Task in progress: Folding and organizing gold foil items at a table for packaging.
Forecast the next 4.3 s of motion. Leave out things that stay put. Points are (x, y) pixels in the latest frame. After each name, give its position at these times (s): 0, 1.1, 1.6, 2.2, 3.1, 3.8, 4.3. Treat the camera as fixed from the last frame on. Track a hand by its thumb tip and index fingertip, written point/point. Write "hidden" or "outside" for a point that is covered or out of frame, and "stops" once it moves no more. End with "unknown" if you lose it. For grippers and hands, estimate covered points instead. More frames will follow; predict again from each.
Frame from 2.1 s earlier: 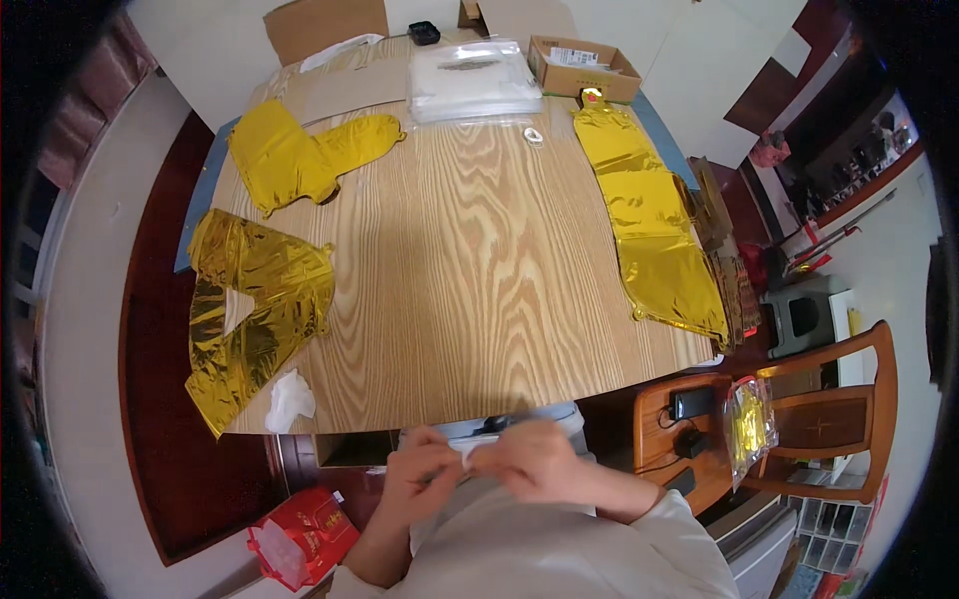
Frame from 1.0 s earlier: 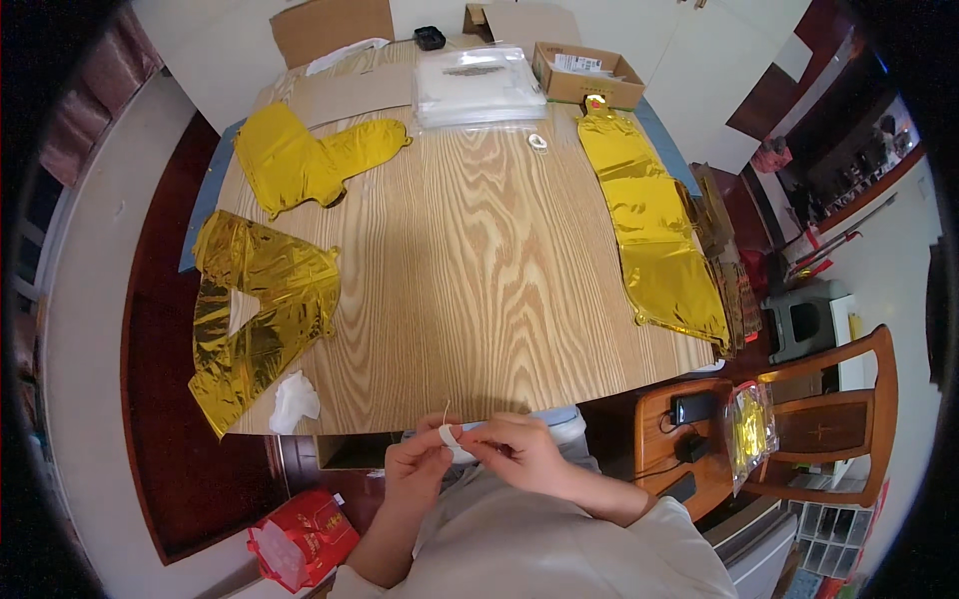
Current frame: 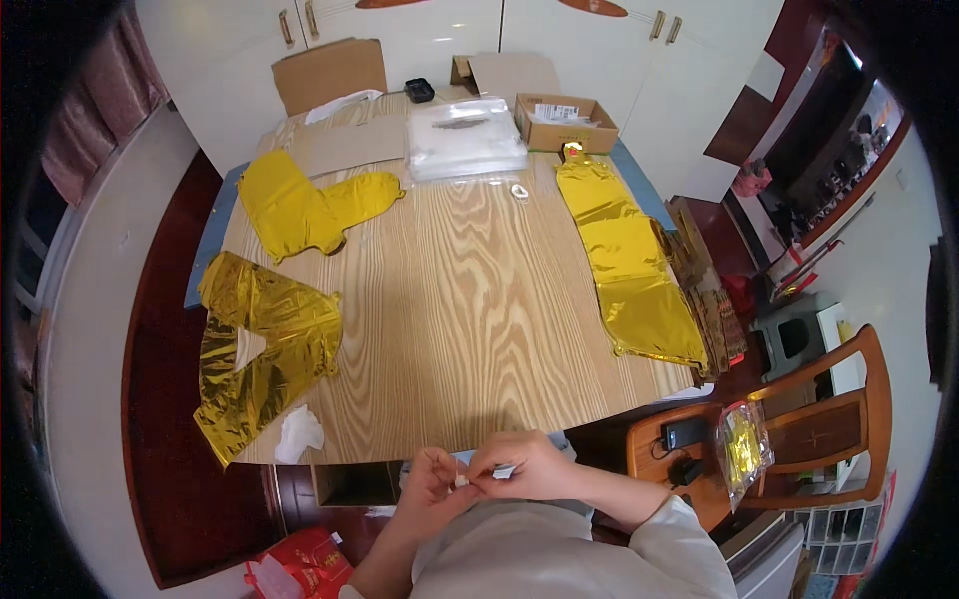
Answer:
white ribbon coil: (462, 479) (536, 177) (518, 180) stops
left hand: (471, 490)/(449, 463) (417, 441)/(412, 429) (449, 484)/(447, 476) (463, 478)/(461, 471) (475, 476)/(471, 471) (474, 477)/(468, 470) (474, 515)/(477, 505)
right hand: (479, 481)/(471, 474) (537, 180)/(541, 181) (518, 494)/(511, 485) (492, 474)/(494, 469) (491, 474)/(490, 468) (488, 478)/(489, 469) (482, 537)/(470, 530)

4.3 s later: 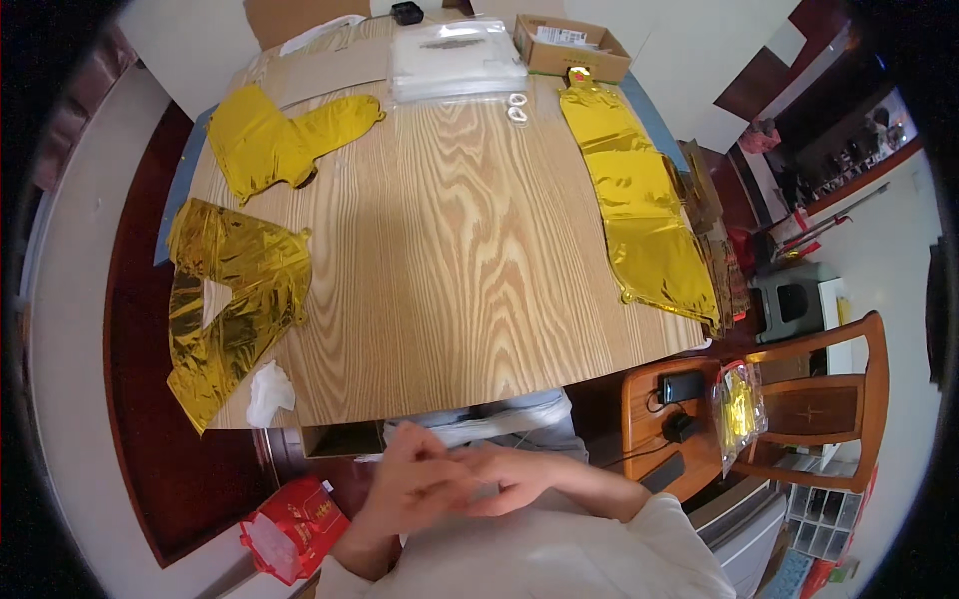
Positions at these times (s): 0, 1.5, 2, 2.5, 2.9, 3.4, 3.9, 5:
white ribbon coil: hidden (419, 466) (443, 489) (458, 473) (446, 481) (454, 482) (464, 468) (448, 446)
left hand: (460, 484)/(463, 473) (413, 484)/(430, 479) (429, 503)/(442, 500) (442, 466)/(454, 457) (435, 494)/(451, 490) (455, 488)/(462, 480) (452, 470)/(465, 465) (437, 453)/(455, 436)
right hand: (469, 509)/(455, 500) (469, 480)/(458, 474) (472, 465)/(457, 457) (470, 484)/(465, 479) (464, 466)/(461, 461) (474, 456)/(466, 445) (486, 442)/(479, 434) (460, 428)/(450, 418)

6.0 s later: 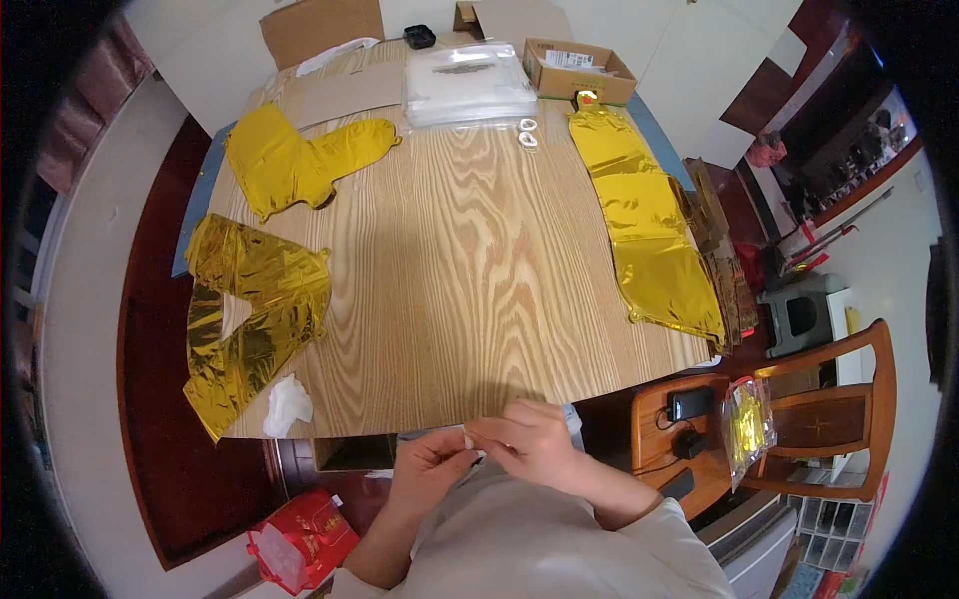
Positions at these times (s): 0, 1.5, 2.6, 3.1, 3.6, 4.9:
white ribbon coil: (470, 440) (445, 428) (459, 449) (490, 479) (479, 443) hidden
left hand: (469, 453)/(476, 433) (441, 434)/(451, 416) (454, 451)/(465, 428) (482, 470)/(474, 460) (483, 453)/(474, 417) (409, 267)/(415, 264)
right hand: (482, 438)/(477, 428) (487, 440)/(475, 422) (474, 466)/(476, 467) (485, 493)/(478, 478) (494, 458)/(490, 448) (521, 146)/(520, 142)

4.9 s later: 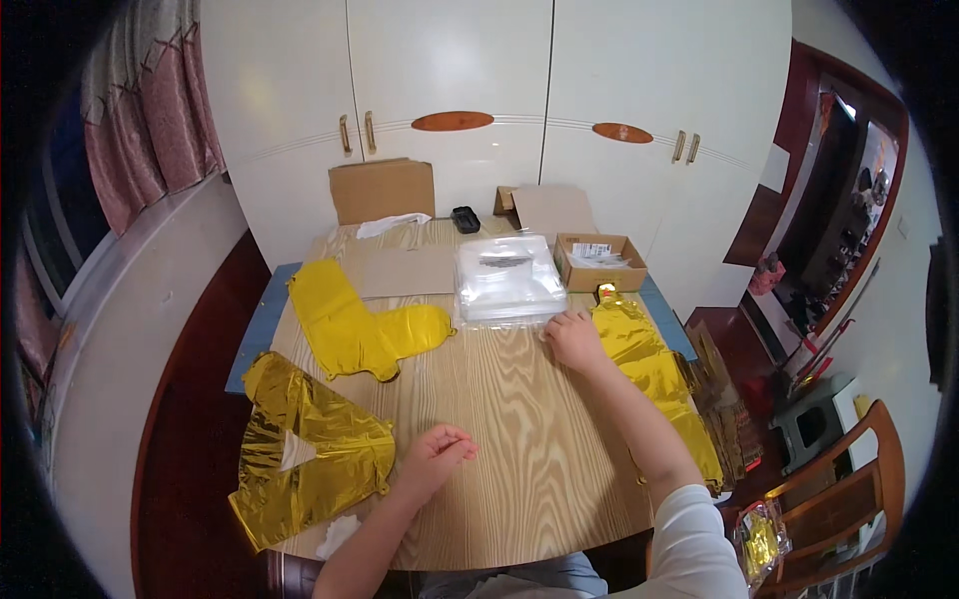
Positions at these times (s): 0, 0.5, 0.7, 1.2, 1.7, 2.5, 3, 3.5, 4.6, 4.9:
gold foil number-4 balloon: (322, 445) (322, 445) (322, 445) (311, 440) (312, 437) (132, 432) (199, 341) (447, 427) (535, 431) (535, 431)
left hand: (464, 443)/(468, 440) (359, 452)/(359, 441) (346, 479)/(334, 459) (371, 491)/(341, 456) (330, 464)/(322, 456) (62, 389)/(54, 381) (203, 389)/(203, 380) (322, 315)/(318, 313) (474, 467)/(480, 416) (485, 466)/(489, 413)
right hand: (552, 338)/(551, 333) (514, 358)/(506, 345) (411, 458)/(397, 441) (390, 473)/(369, 451) (385, 467)/(368, 422) (374, 480)/(357, 448) (399, 469)/(397, 394) (561, 459)/(558, 443) (633, 453)/(641, 411) (639, 440)/(640, 414)

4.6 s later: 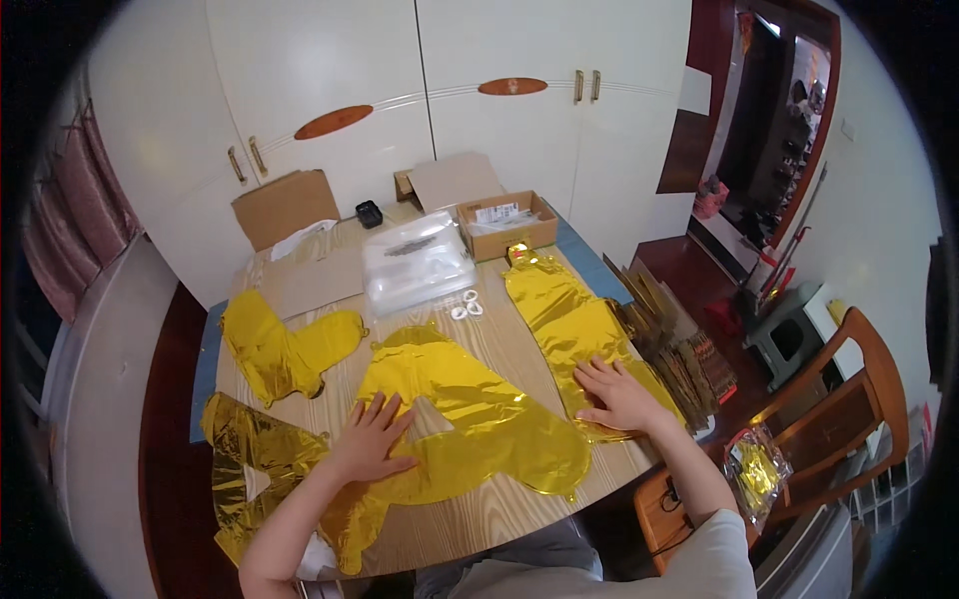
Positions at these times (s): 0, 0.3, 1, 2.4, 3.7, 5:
gold foil number-4 balloon with red valve: (581, 341) (581, 341) (581, 344) (688, 301) (462, 447) (452, 444)
left hand: (416, 463)/(411, 411) (424, 461)/(417, 406) (549, 408)/(555, 384) (566, 371)/(564, 319) (398, 400)/(380, 356) (454, 456)/(450, 403)
right hand: (578, 417)/(578, 370) (582, 402)/(579, 374) (583, 385)/(583, 376) (723, 270)/(706, 264) (494, 484)/(494, 455) (520, 487)/(500, 441)

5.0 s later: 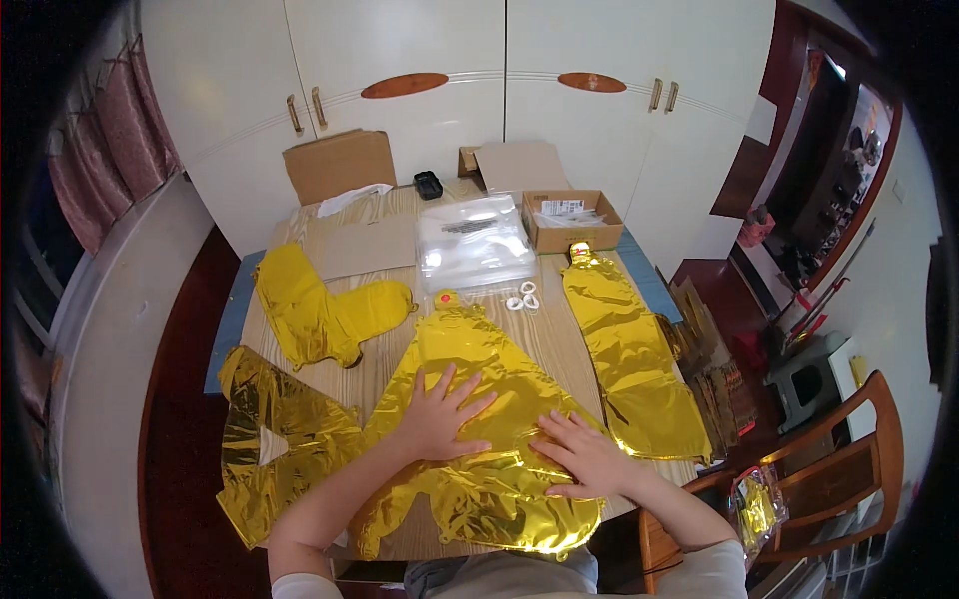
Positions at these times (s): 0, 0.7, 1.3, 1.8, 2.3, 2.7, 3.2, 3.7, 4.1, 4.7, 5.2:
left hand: (486, 449)/(491, 393) (487, 450)/(486, 396) (410, 391)/(408, 360) (290, 359)/(292, 346) (296, 361)/(294, 345) (304, 366)/(300, 364) (308, 361)/(303, 355) (303, 360)/(295, 349) (306, 362)/(299, 354) (306, 361)/(302, 355) (304, 361)/(298, 347)
right hand: (548, 490)/(537, 440) (553, 488)/(532, 454) (509, 502)/(466, 499) (336, 495)/(280, 457) (335, 358)/(338, 345) (334, 356)/(340, 347) (331, 353)/(339, 348) (327, 345)/(331, 344) (324, 343)/(333, 336) (325, 352)/(326, 348) (326, 345)/(331, 336)

